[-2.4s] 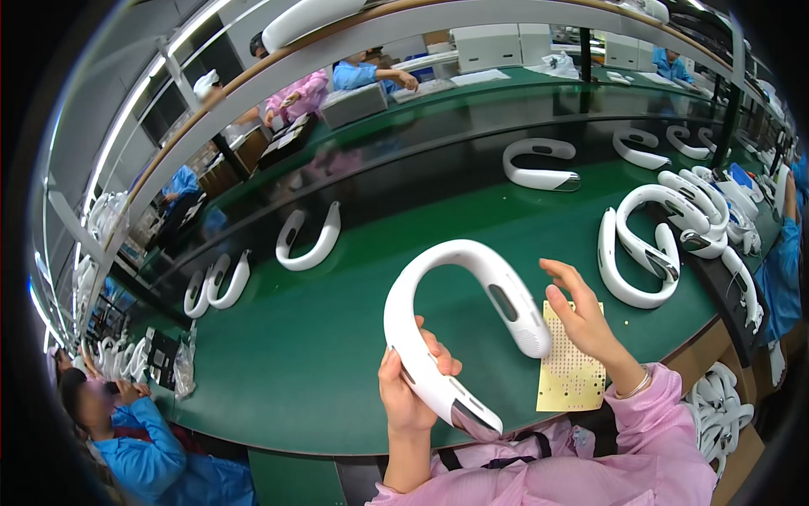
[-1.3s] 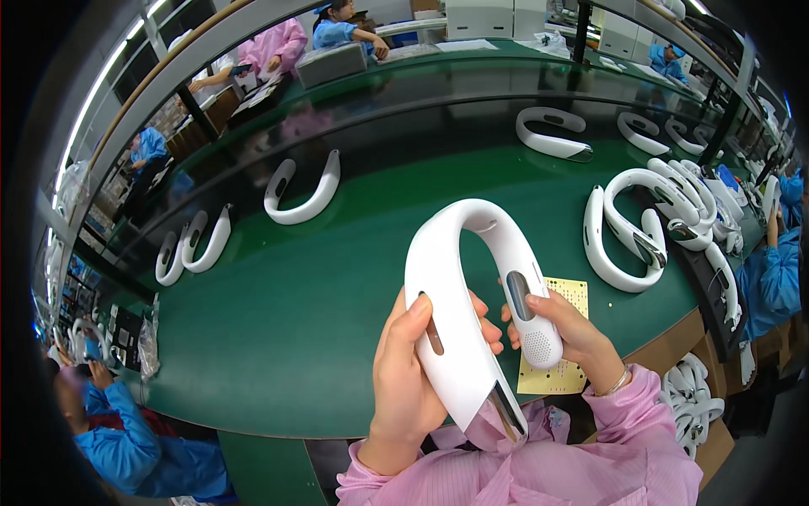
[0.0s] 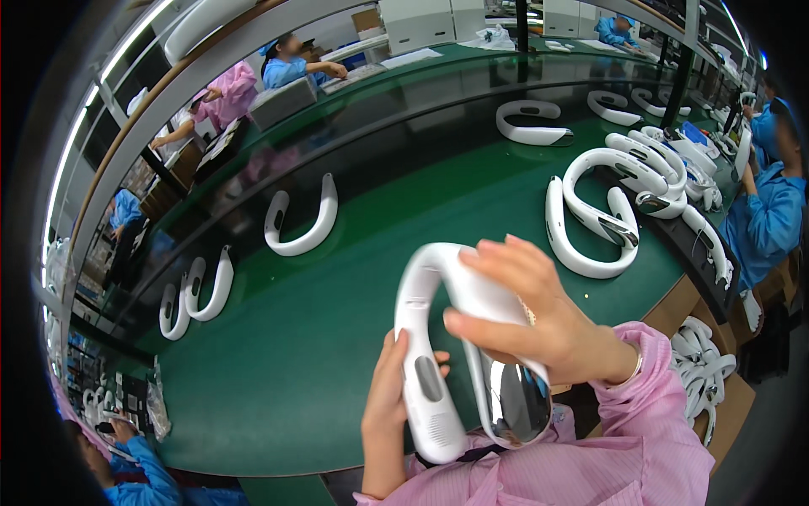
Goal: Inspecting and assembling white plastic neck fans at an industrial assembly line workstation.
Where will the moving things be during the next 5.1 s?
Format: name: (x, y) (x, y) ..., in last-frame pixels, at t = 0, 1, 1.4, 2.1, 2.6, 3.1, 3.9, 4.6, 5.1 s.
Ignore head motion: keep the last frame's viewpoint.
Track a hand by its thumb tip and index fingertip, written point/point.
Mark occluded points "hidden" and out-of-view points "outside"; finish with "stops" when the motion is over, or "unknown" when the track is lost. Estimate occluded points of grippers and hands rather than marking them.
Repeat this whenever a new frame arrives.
white U-shaped neck fan: (436, 259) (513, 343) (446, 281) (357, 214) (386, 134) outside (522, 92) (519, 250) (503, 251)
left hand: (398, 331)/(414, 320) (336, 303)/(389, 314) (389, 298)/(404, 290) (409, 262)/(405, 252) (399, 180)/(401, 188) (431, 180)/(420, 160) (514, 250)/(502, 233) (477, 375)/(469, 342) (494, 364)/(481, 341)
right hand: (484, 346)/(450, 318) (531, 228)/(510, 260) (496, 269)/(500, 246) (513, 341)/(477, 307) (488, 251)/(466, 222) (491, 219)/(452, 219) (514, 281)/(493, 252) (514, 340)/(507, 325) (501, 357)/(496, 346)

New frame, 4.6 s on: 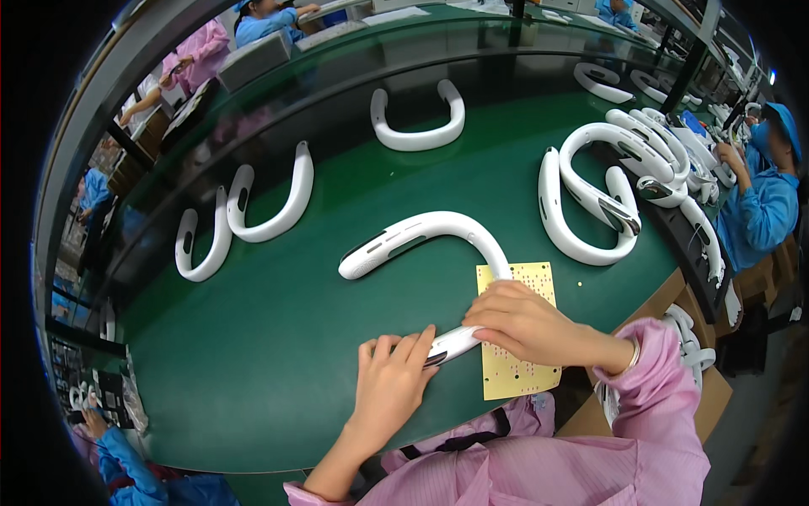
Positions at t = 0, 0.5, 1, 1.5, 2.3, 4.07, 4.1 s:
white U-shaped neck fan: (497, 259) (473, 242) (485, 246) (464, 38) (376, 23) stops
white U-shaped neck fan: (417, 142) (417, 142) (417, 142) (417, 142) (590, 51) (435, 354) (435, 354)
white U-shaped neck fan: (262, 233) (262, 233) (262, 233) (262, 233) (262, 233) (373, 269) (372, 269)
left hand: (436, 371)/(428, 335) (455, 361)/(441, 334) (444, 364)/(436, 335) (418, 217)/(403, 193) (441, 79)/(425, 58) (250, 418)/(300, 364) (252, 416)/(300, 365)
right hand: (479, 340)/(472, 321) (464, 356)/(458, 339) (459, 364)/(454, 331) (521, 167)/(518, 146) (581, 107)/(595, 75) (449, 361)/(439, 330) (447, 363)/(437, 332)

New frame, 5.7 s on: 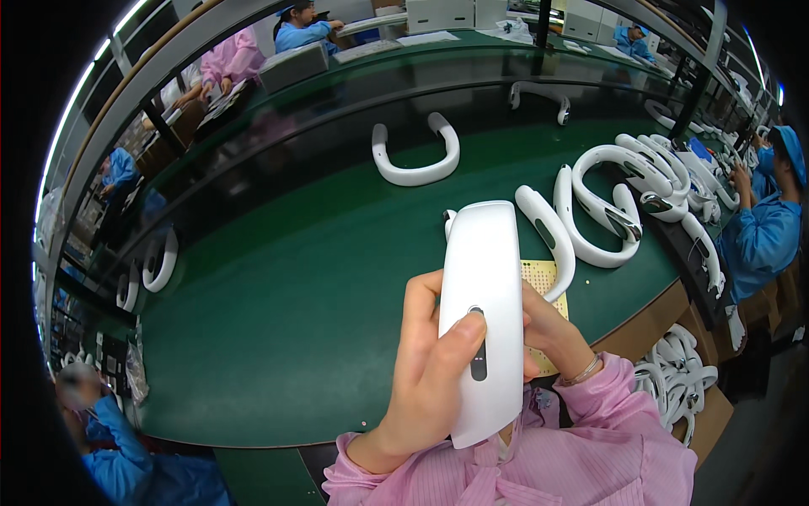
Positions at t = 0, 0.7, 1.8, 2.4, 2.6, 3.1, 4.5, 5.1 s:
white U-shaped neck fan: (483, 221) (455, 184) (365, 236) (486, 285) (474, 311) (435, 330) (521, 92) (521, 92)
white U-shaped neck fan: (417, 176) (417, 176) (417, 176) (417, 176) (417, 176) (417, 176) (488, 177) (449, 187)
right hand: (488, 288)/(474, 288) (504, 361)/(496, 286) (574, 252)/(580, 204) (541, 257)/(552, 220) (535, 258)/(537, 222) (475, 200)/(477, 199) (556, 269)/(547, 184) (536, 276)/(510, 286)

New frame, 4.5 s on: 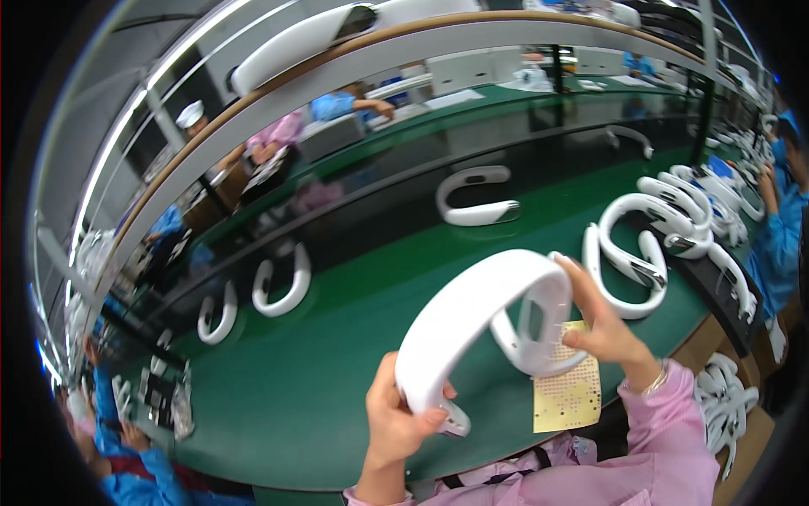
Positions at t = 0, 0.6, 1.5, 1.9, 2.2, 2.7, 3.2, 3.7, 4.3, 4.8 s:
white U-shaped neck fan: (499, 272) (467, 282) (466, 290) (474, 288) (409, 332) (459, 313) (490, 347) (452, 396) (409, 239) (409, 239)
white U-shaped neck fan: (277, 309) (277, 309) (277, 309) (277, 309) (277, 309) (277, 309) (277, 309) (277, 309) (391, 263) (400, 319)
left hand: (454, 418)/(425, 351) (390, 371)/(431, 353) (449, 378)/(473, 361) (380, 380)/(420, 352) (416, 353)/(416, 341) (434, 363)/(438, 351) (437, 418)/(408, 368) (359, 341)/(408, 351) (389, 270)/(375, 253) (417, 320)/(416, 293)
right hand: (563, 341)/(558, 262) (550, 345)/(530, 355) (521, 346)/(493, 362) (545, 350)/(519, 345) (516, 427)/(488, 365) (503, 370)/(477, 331) (532, 346)/(536, 304) (509, 303)/(500, 314) (496, 222)/(492, 227) (492, 294)/(492, 227)

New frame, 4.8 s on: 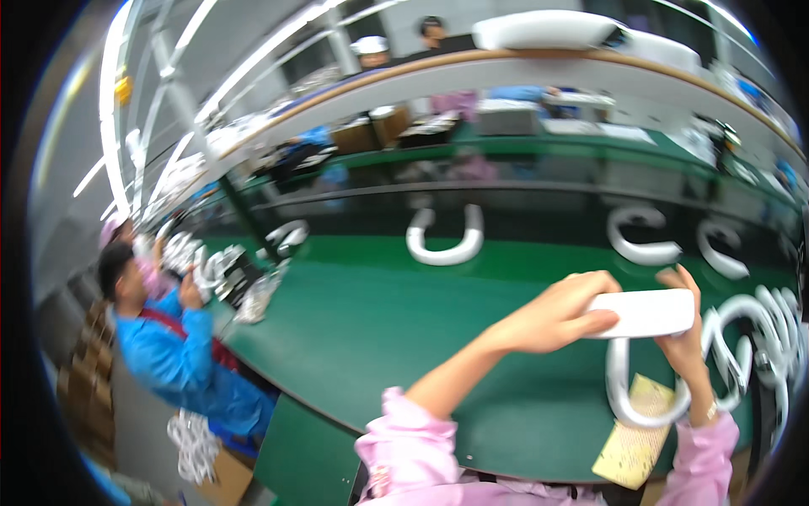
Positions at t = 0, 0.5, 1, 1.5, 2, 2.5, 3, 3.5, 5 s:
white U-shaped neck fan: (645, 312) (677, 358) (637, 352) (640, 344) (645, 348) (604, 338) (637, 341) (683, 384) (643, 299)
left hand: (610, 322)/(613, 299) (547, 409)/(589, 401) (523, 388)/(567, 375) (580, 377)/(606, 378) (577, 398)/(599, 383) (525, 359)/(522, 349) (532, 368)/(544, 365) (522, 431)/(518, 369) (595, 319)/(599, 320)
right hand: (651, 328)/(673, 272) (635, 400)/(629, 388) (609, 399)/(598, 392) (607, 388)/(592, 387) (604, 391)/(591, 388) (619, 426)/(610, 369) (595, 413)/(604, 364) (648, 392)/(666, 354) (659, 337)/(670, 301)

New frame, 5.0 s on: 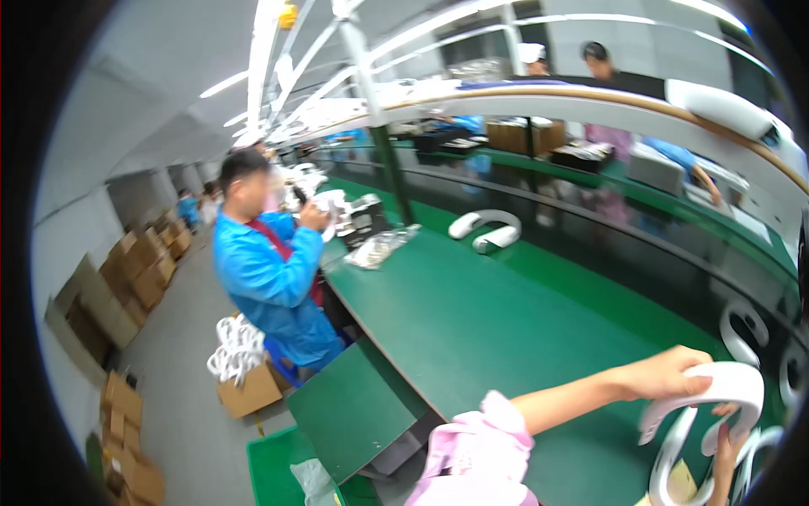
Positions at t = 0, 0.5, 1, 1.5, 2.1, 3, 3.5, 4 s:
white U-shaped neck fan: (740, 377) (711, 403) (704, 397) (713, 391) (715, 412) (686, 388) (701, 444) (656, 482)
left hand: (710, 380)/(704, 386) (636, 433)/(654, 437) (644, 415)/(666, 429) (687, 408)/(692, 439) (671, 441)/(674, 442) (637, 425)/(644, 419) (603, 475)/(637, 436) (635, 386)/(636, 407)
right hand: (722, 427)/(740, 399) (670, 477)/(666, 454) (665, 472)/(656, 455) (664, 464)/(650, 457) (661, 469)/(650, 457) (658, 488)/(681, 437) (702, 478)/(726, 455) (734, 435)/(708, 440)

